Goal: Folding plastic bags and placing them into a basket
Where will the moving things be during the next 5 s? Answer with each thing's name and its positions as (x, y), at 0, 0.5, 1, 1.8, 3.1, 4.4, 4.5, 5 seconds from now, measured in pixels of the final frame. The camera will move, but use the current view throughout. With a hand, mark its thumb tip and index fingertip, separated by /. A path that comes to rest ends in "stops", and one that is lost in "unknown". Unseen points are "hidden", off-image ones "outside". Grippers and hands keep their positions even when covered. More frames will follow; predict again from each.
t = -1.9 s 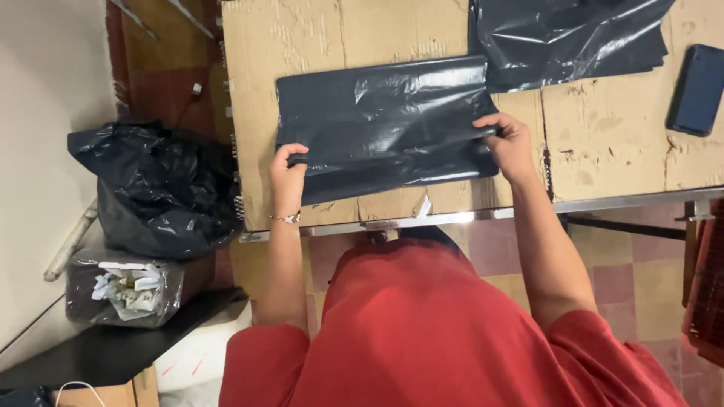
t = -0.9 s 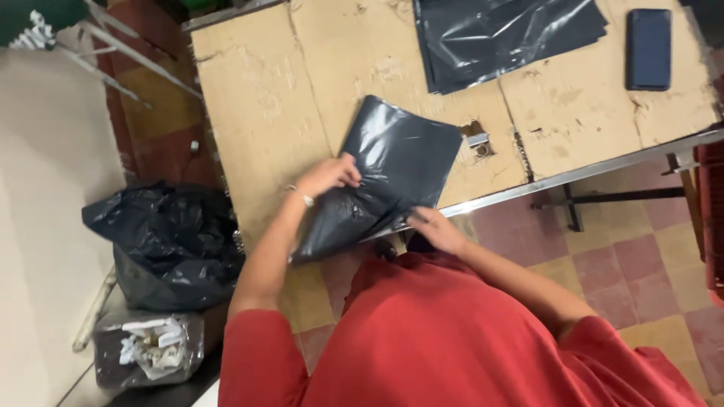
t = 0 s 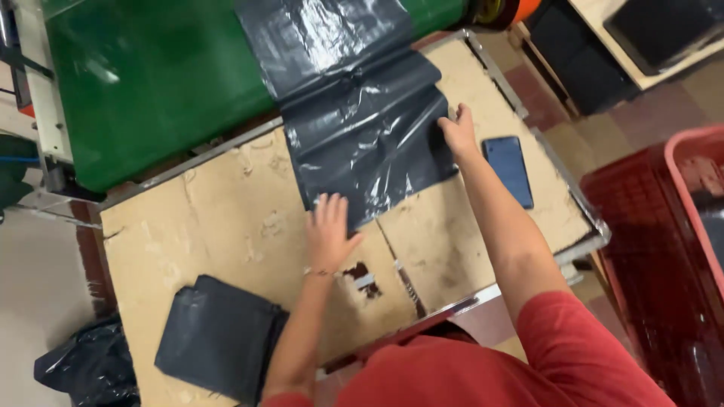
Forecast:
black plastic bag: (353, 102) (365, 114) (386, 292) (358, 179) (360, 239) (429, 245) (435, 237) (438, 239)
left hand: (361, 236)/(344, 200) (343, 241)/(355, 222) outside (324, 279)/(322, 275) (265, 223)/(302, 212) (386, 216)/(398, 248) (380, 206)/(382, 219) (403, 218)/(378, 211)
right hand: (439, 120)/(461, 104) (465, 141)/(447, 134) (539, 333)/(537, 330) (404, 130)/(410, 121) (429, 193)/(420, 200) (453, 292)/(445, 293) (465, 271)/(457, 276) (464, 272)/(456, 277)

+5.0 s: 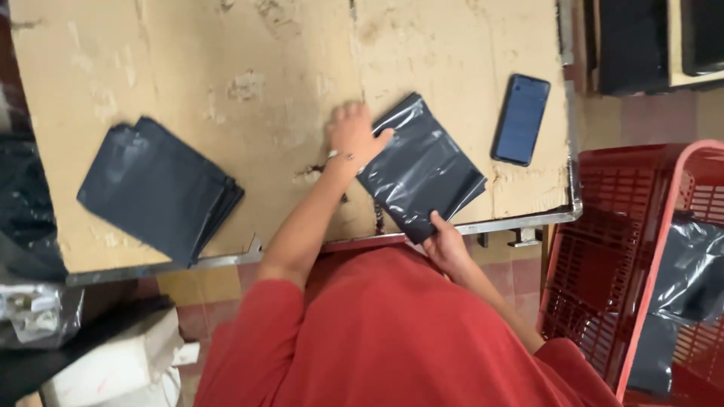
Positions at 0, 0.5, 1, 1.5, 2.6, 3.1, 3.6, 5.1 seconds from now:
black plastic bag: (158, 190) (158, 190) (187, 185) (166, 237) hidden hidden hidden hidden
black plastic bag: (421, 167) (396, 203) (336, 230) (158, 180) (176, 189) (398, 198) (683, 274) (675, 248)
left hand: (391, 132)/(367, 115) (307, 220)/(298, 202) (105, 161)/(109, 167) (81, 186)/(74, 169) (161, 147)/(146, 139) (346, 257)/(341, 218) (451, 216)/(457, 203) (640, 292)/(631, 269)
right hand: (430, 208)/(421, 210) (416, 187)/(421, 177) (350, 221)/(357, 215) (210, 203)/(226, 181) (146, 249)/(147, 204) (441, 251)/(444, 252) (695, 301)/(692, 297) (681, 228)/outside

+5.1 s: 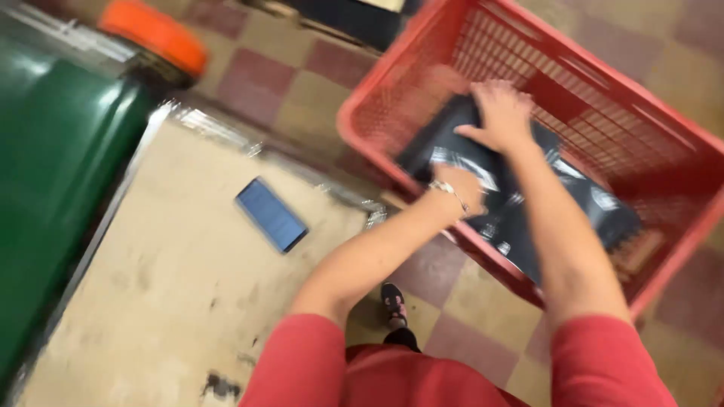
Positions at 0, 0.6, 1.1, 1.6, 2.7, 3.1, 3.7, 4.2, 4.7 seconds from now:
left hand: (487, 204)/(471, 190) (118, 346)/(122, 342) (6, 399)/(42, 370) outside/(42, 395) outside outside outside outside outside
right hand: (455, 132)/(473, 83) (182, 273)/(172, 260) (104, 240)/(124, 232) (111, 227)/(118, 235) outside/(191, 400) outside outside outside (70, 371)/(73, 368)

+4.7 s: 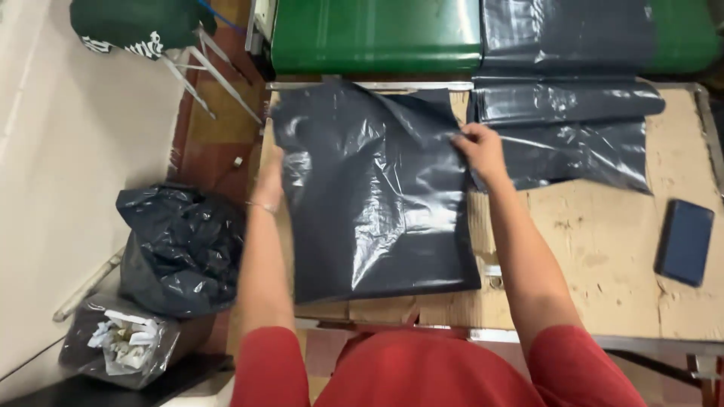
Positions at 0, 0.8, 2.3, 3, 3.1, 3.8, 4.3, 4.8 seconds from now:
black plastic bag: (376, 192) (379, 194) (398, 253) (349, 256) (338, 270) stops
black plastic bag: (566, 102) (566, 102) (566, 102) (566, 102) (563, 119) (569, 100) (631, 224) (659, 252)
left hand: (280, 141)/(267, 121) (375, 182)/(372, 176) (366, 246)/(370, 256) (373, 214)/(352, 187) (448, 217)/(442, 177) (517, 169)/(524, 167) (578, 340)/(586, 340) (595, 296)/(581, 290)
right hand: (453, 137)/(460, 140) (425, 126)/(423, 110) (408, 312)/(405, 318) (598, 223)/(599, 223) (645, 185)/(651, 180) (579, 235)/(572, 227) (643, 312)/(633, 293) outside

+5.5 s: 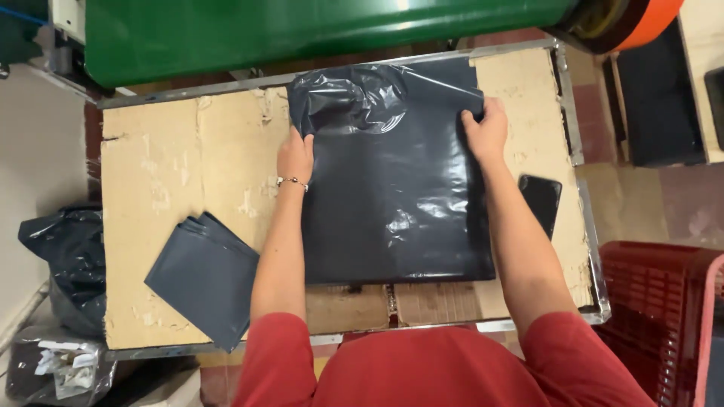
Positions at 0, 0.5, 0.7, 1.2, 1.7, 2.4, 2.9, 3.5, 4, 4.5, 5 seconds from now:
black plastic bag: (206, 279) (206, 279) (206, 279) (206, 279) (206, 279) (206, 279) (206, 279) (206, 279) (225, 264) (156, 302) hidden
black plastic bag: (394, 175) (394, 173) (397, 172) (405, 173) (401, 214) (419, 220) (452, 237) (538, 278) (446, 262) (352, 224) (307, 228)
left hand: (310, 134)/(294, 126) (409, 184)/(401, 154) (410, 186)/(402, 158) (310, 134)/(360, 147) (307, 180)/(304, 175) (380, 334)/(370, 324) (403, 230)/(386, 232) (429, 315)/(422, 301) (153, 262)/(150, 259) (114, 293)/(167, 267) (171, 255)/(163, 249)
right hand: (465, 110)/(475, 103) (450, 121)/(486, 100) (453, 112)/(483, 98) (460, 124)/(464, 105) (479, 251)/(475, 252) (389, 320)/(378, 287) (469, 294)/(459, 291) (469, 289)/(468, 276) (407, 306)/(413, 286) (259, 314)/(276, 292) (254, 303)/(269, 294)

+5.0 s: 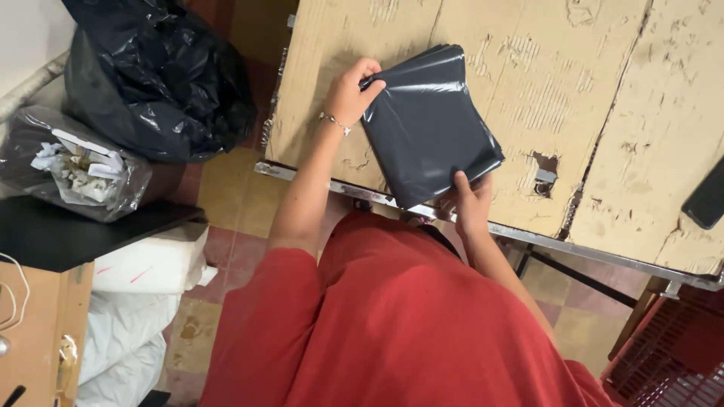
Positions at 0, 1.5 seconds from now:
black plastic bag: (430, 124) outside
left hand: (382, 84)/(378, 73) outside
right hand: (460, 172)/(468, 170) outside

